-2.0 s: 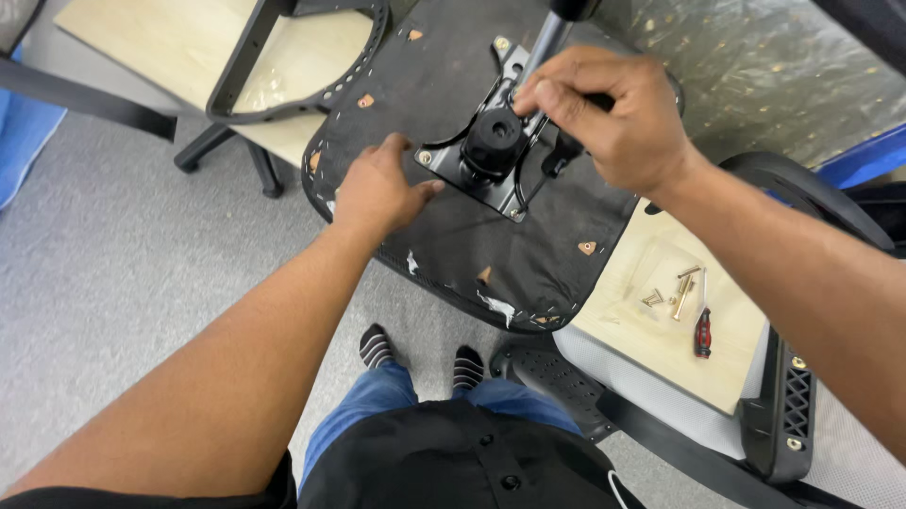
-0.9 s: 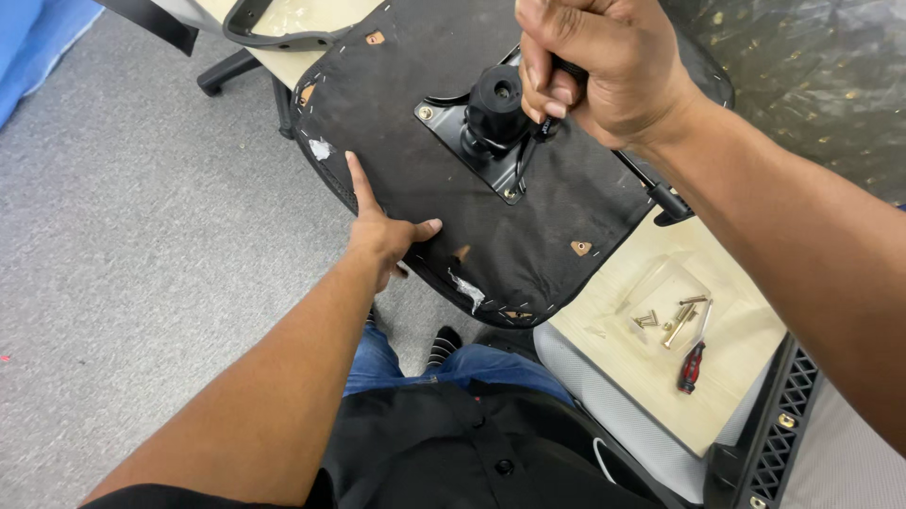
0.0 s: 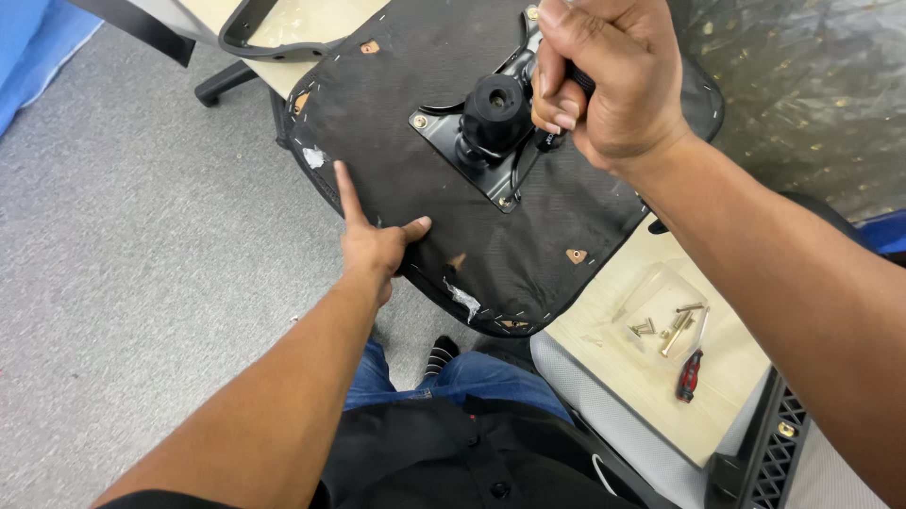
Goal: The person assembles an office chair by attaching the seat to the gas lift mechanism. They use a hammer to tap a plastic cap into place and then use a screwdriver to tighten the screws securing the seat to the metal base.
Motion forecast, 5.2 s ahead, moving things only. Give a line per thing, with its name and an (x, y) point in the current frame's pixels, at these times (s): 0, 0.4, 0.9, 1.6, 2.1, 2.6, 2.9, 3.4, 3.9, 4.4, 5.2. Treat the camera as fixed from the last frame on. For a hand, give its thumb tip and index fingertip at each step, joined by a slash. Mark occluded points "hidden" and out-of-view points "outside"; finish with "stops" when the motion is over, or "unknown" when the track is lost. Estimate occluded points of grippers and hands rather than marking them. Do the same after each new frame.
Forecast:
black-handled screwdriver: (549, 134) (542, 134) (554, 118) (569, 115) (556, 126) (549, 128) (548, 127) (541, 129) (548, 128) (546, 129) (549, 137)
left hand: (426, 224)/(329, 163) (414, 211)/(391, 240) stops
right hand: outside/(559, 86) (544, 9)/(550, 90) (570, 3)/(576, 68) outside/(595, 33) (575, 40)/(568, 96) (565, 37)/(558, 93) (557, 41)/(552, 93) (540, 42)/(543, 93) (564, 37)/(565, 92) (560, 50)/(563, 100) (556, 39)/(563, 102)

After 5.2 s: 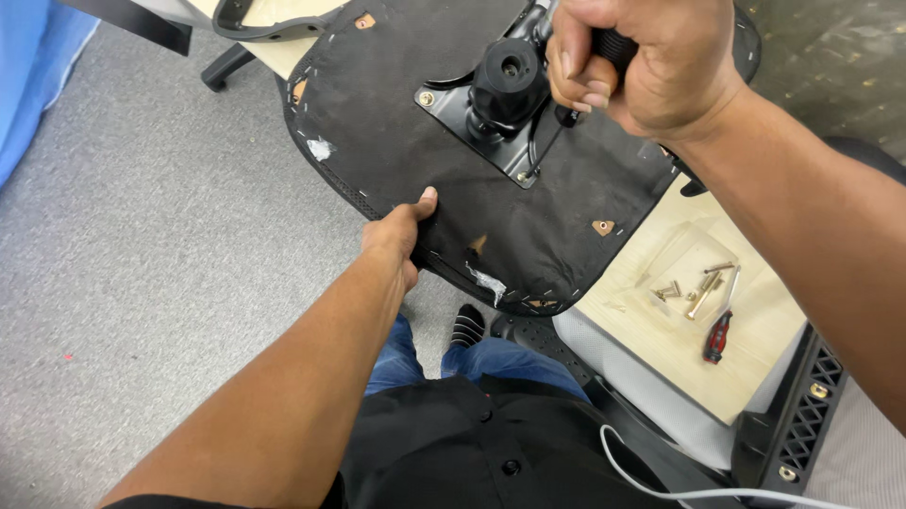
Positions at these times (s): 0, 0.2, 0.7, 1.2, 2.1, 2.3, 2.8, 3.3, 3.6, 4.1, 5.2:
black-handled screwdriver: (572, 107) (567, 110) (572, 102) (573, 105) (558, 117) (558, 114) (556, 113) (546, 115) (553, 108) (576, 102) (572, 94)
right hand: outside/(586, 65) outside/(583, 69) outside/(594, 67) (591, 3)/(598, 65) (557, 12)/(561, 79) (553, 4)/(565, 78) outside/(562, 72) outside/(554, 70) outside/(567, 38) outside/(596, 57) outside/(584, 58)

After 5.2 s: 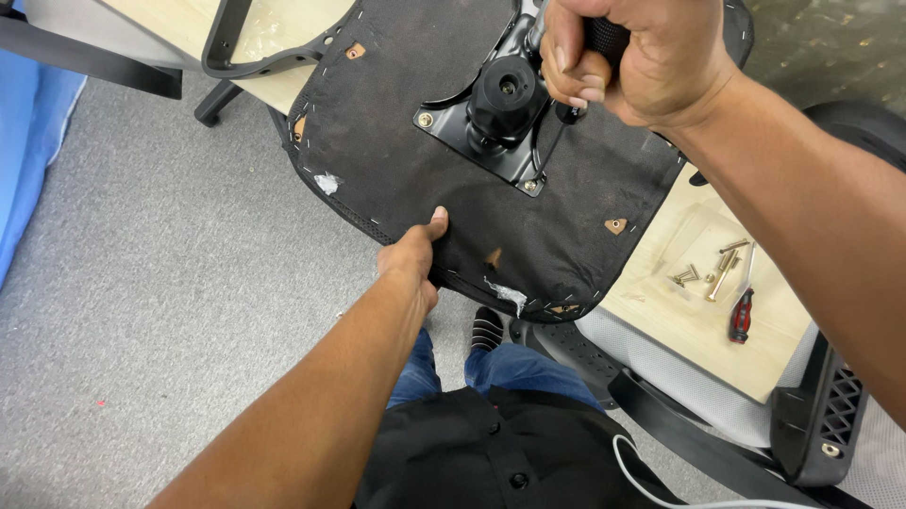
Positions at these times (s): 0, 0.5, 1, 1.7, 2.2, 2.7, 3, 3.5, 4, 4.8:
black-handled screwdriver: (573, 106) (572, 112) (559, 121) (559, 111) (572, 103) (551, 95) (504, 195) (479, 246) (441, 278) (436, 274)
left hand: (443, 210)/(414, 250) (443, 210)/(416, 248) (442, 207)/(427, 243) (446, 214)/(422, 255) (441, 209)/(433, 231) (438, 201)/(438, 231) (482, 123)/(502, 163) (494, 211)/(495, 222) (464, 248)/(455, 252) (447, 242)/(447, 245)
right hand: outside/(582, 70) outside/(582, 74) (561, 12)/(571, 86) (548, 1)/(557, 53) (550, 7)/(561, 36) (491, 67)/(554, 68) (441, 189)/(472, 163) (680, 321)/(682, 316) (733, 322)/(746, 312) (694, 337)/(702, 329)

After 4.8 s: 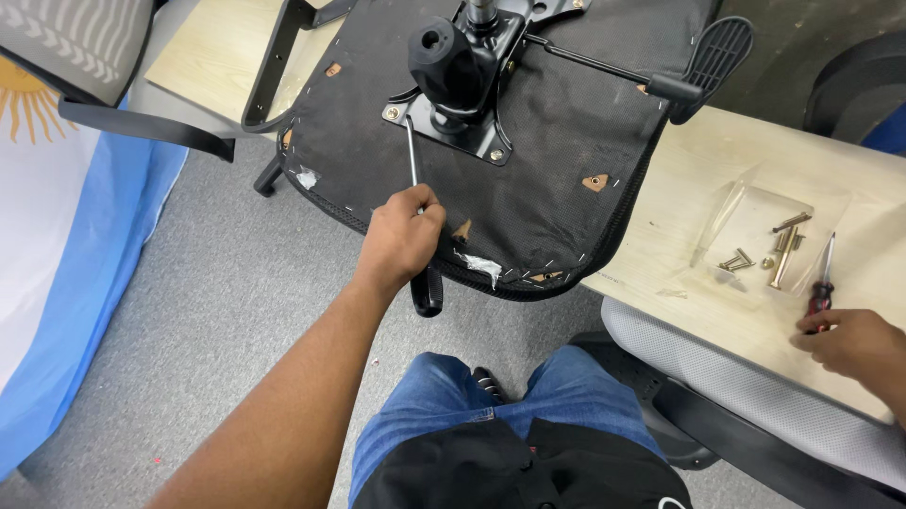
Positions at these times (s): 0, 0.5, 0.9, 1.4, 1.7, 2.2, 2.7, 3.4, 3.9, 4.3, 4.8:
black-handled screwdriver: (422, 247) (425, 246) (449, 246) (484, 145) (489, 168) (474, 186) (474, 194) (497, 194) (497, 199) (492, 195) (482, 210)
red and black screwdriver with metal cap: (821, 296) outside (822, 140) hidden hidden hidden hidden hidden (468, 242) hidden hidden
left hand: (429, 210)/(433, 218) (438, 236)/(438, 215) (442, 276)/(455, 220) (503, 171)/(501, 179) (494, 200)/(475, 176) (478, 193)/(470, 149) (479, 199)/(476, 161) (478, 200)/(473, 172) (478, 205)/(471, 182) (475, 208)/(470, 186) (468, 205)/(471, 190)
right hand: (787, 341)/(800, 332) (886, 278)/(903, 278) (890, 172)/outside (500, 181)/(509, 108) (485, 210)/(476, 131) (469, 231)/(448, 145) (467, 238)/(439, 159) (522, 235)/(533, 137) (717, 153)/(661, 194) (541, 209)/(589, 163) (442, 303)/(486, 239)

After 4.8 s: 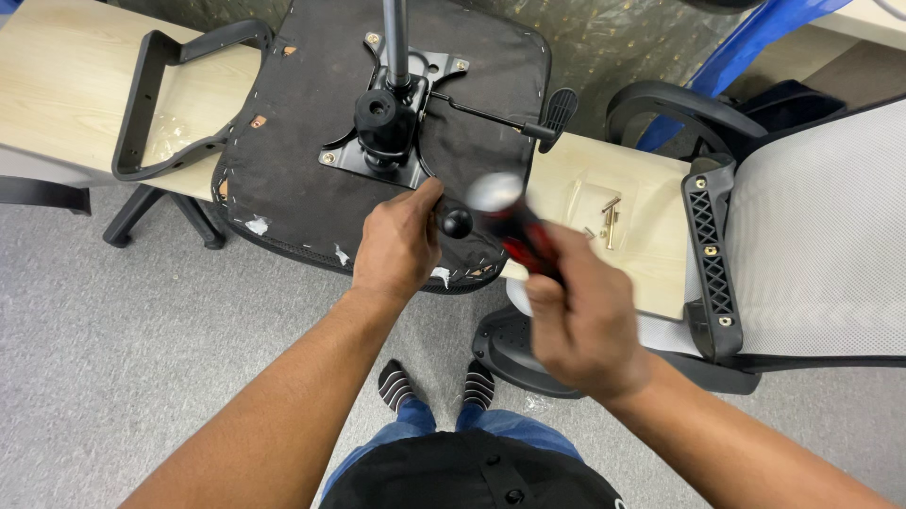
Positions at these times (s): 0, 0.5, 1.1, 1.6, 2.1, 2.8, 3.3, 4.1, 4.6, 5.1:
red and black screwdriver with metal cap: (527, 243) (482, 270) (512, 259) (540, 253) (488, 294) (455, 266) (517, 267) (503, 249) (506, 291) (496, 279)
right hand: (496, 255)/(504, 219) (484, 295)/(500, 261) (504, 285)/(519, 251) (516, 275)/(532, 239) (474, 304)/(496, 268) (450, 290)/(475, 271) (495, 289)/(514, 273) (489, 274)/(507, 260) (478, 306)/(497, 274) (479, 305)/(500, 281)

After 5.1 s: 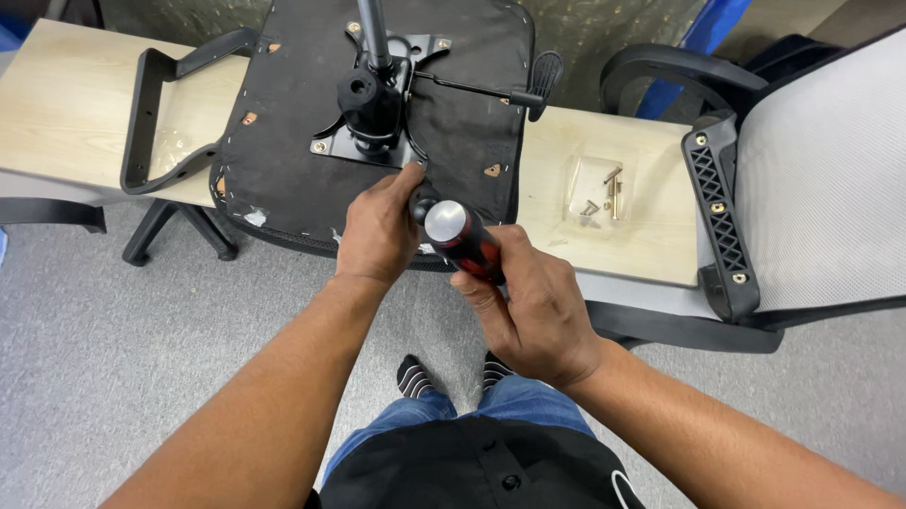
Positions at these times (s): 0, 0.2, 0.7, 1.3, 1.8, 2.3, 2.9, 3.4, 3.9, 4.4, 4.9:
black-handled screwdriver: (422, 204) (421, 204) (420, 206) (418, 204) (420, 208) (431, 209) (414, 204) (408, 197) (402, 202) (417, 193) (412, 195)
red and black screwdriver with metal cap: (474, 252) (480, 255) (476, 244) (475, 239) (471, 237) (416, 246) (453, 241) (461, 234) (431, 232) (460, 246) (424, 236)
left hand: (418, 204)/(421, 175) (408, 200)/(417, 174) (407, 203)/(414, 178) (405, 205)/(414, 175) (409, 208)/(418, 178) (419, 207)/(420, 179) (404, 203)/(413, 171) (400, 210)/(408, 173) (402, 201)/(411, 173) (403, 197)/(412, 179) (402, 193)/(403, 180)
right hand: (458, 278)/(479, 253) (465, 282)/(484, 261) (461, 273)/(483, 252) (459, 267)/(481, 253) (455, 264)/(477, 249) (415, 261)/(443, 245) (433, 267)/(460, 247) (446, 263)/(470, 240) (415, 265)/(439, 250) (375, 239)/(409, 223) (394, 268)/(424, 253)

